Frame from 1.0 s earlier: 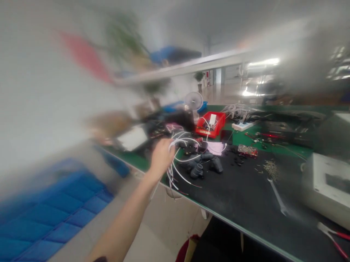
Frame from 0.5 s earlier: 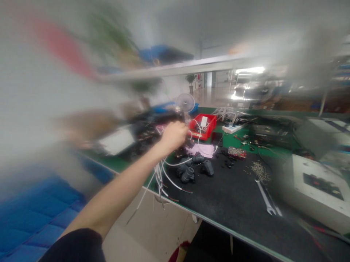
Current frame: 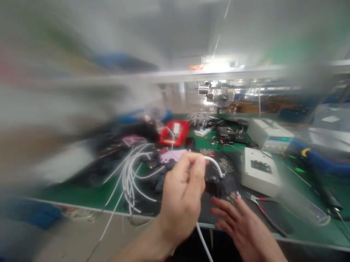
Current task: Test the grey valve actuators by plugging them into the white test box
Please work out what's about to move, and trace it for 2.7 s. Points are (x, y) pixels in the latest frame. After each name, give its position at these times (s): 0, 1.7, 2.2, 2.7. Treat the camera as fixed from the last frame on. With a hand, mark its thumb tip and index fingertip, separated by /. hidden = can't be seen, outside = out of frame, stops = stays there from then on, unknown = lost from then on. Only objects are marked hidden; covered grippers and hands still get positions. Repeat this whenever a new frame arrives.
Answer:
black valve actuator with circuit board and white cable: (221, 185) (210, 233) (216, 195) (225, 198)
left hand: (200, 163)/(206, 169) outside/(219, 210) (242, 210)/(220, 189) (250, 205)/(222, 182)

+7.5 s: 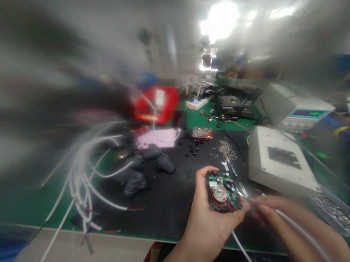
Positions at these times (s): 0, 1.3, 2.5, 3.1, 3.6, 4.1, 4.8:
black valve actuator with circuit board and white cable: (223, 192) (307, 188) (297, 182) (296, 181) (259, 182) (198, 201) (194, 203)
left hand: (247, 205)/(217, 174) (310, 198)/(308, 168) (297, 191)/(292, 164) (295, 191)/(292, 166) (286, 208)/(258, 161) (220, 220)/(193, 181) (215, 226)/(190, 184)

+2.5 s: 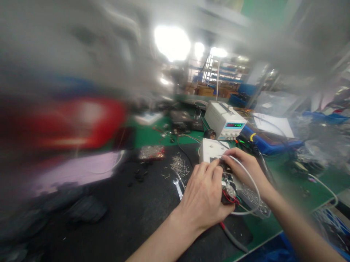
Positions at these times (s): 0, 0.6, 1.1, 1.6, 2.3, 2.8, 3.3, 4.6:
black valve actuator with circuit board and white cable: (229, 191) (228, 190) (193, 208) outside outside outside (106, 240) (141, 250)
grey plastic valve body: (87, 210) (87, 210) (87, 210) (87, 210) (87, 210) (116, 183) hidden (182, 253)
left hand: (229, 200)/(224, 175) (228, 200)/(224, 177) (215, 229)/(191, 184) outside/(119, 234) outside/(114, 240) outside/(105, 245) (106, 230)/(123, 210) (122, 225)/(155, 217)
right hand: (225, 157)/(225, 157) (223, 158)/(222, 159) (231, 159)/(230, 153) (165, 206)/(172, 186) (96, 211)/(90, 191) (101, 209)/(109, 184) unknown

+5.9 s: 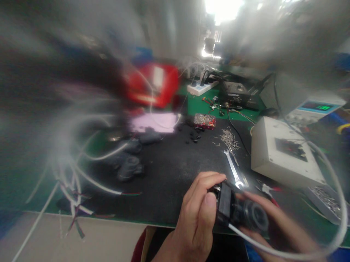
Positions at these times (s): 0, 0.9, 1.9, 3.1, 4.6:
black valve actuator with circuit board and white cable: (223, 203) (222, 200) (219, 200) (230, 186) (228, 183)
grey plastic valve body: hidden (248, 210) hidden (243, 180) (234, 172)
left hand: (208, 192)/(227, 181) (206, 187)/(224, 181) (225, 210)/(216, 168) (237, 186)/(229, 168) (234, 179)/(228, 166)

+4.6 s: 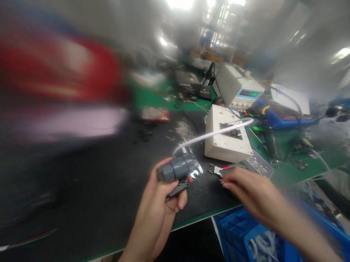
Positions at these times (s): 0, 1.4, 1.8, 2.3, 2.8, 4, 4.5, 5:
black valve actuator with circuit board and white cable: (174, 182) (166, 181) (167, 180) (169, 181) (169, 183) (172, 190) (176, 195) (174, 194)
grey plastic valve body: (178, 168) (187, 171) (188, 172) (179, 167) (185, 169) (190, 180) (193, 193) (191, 192)
left hand: (177, 177)/(176, 162) (178, 182)/(174, 166) (177, 181)/(174, 165) (173, 179)/(173, 166) (176, 182)/(174, 167) (182, 189)/(184, 175) (187, 200)/(191, 185) (196, 206)/(184, 179)
right hand: (230, 183)/(227, 185) (192, 200)/(184, 196) (191, 200)/(180, 194) (221, 208)/(221, 200) (207, 195)/(201, 195) (199, 197)/(194, 172) (198, 187)/(189, 187) (204, 190)/(195, 178)

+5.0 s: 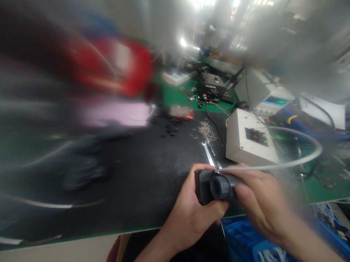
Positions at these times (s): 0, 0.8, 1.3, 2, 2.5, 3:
black valve actuator with circuit board and white cable: (205, 186) (215, 207) (218, 208) (192, 184) (200, 190) (223, 214)
grey plastic valve body: (225, 187) (244, 229) (247, 229) (208, 183) (219, 202) (251, 242)
left hand: (229, 201)/(214, 175) (235, 250)/(227, 191) (236, 253)/(230, 195) (214, 202)/(205, 171) (225, 223)/(213, 179) outside/(237, 208)
right hand: (243, 186)/(229, 174) (244, 196)/(240, 195) (242, 200)/(242, 208) (243, 185)/(241, 187) (244, 192)/(242, 195) (247, 216)/(254, 220)

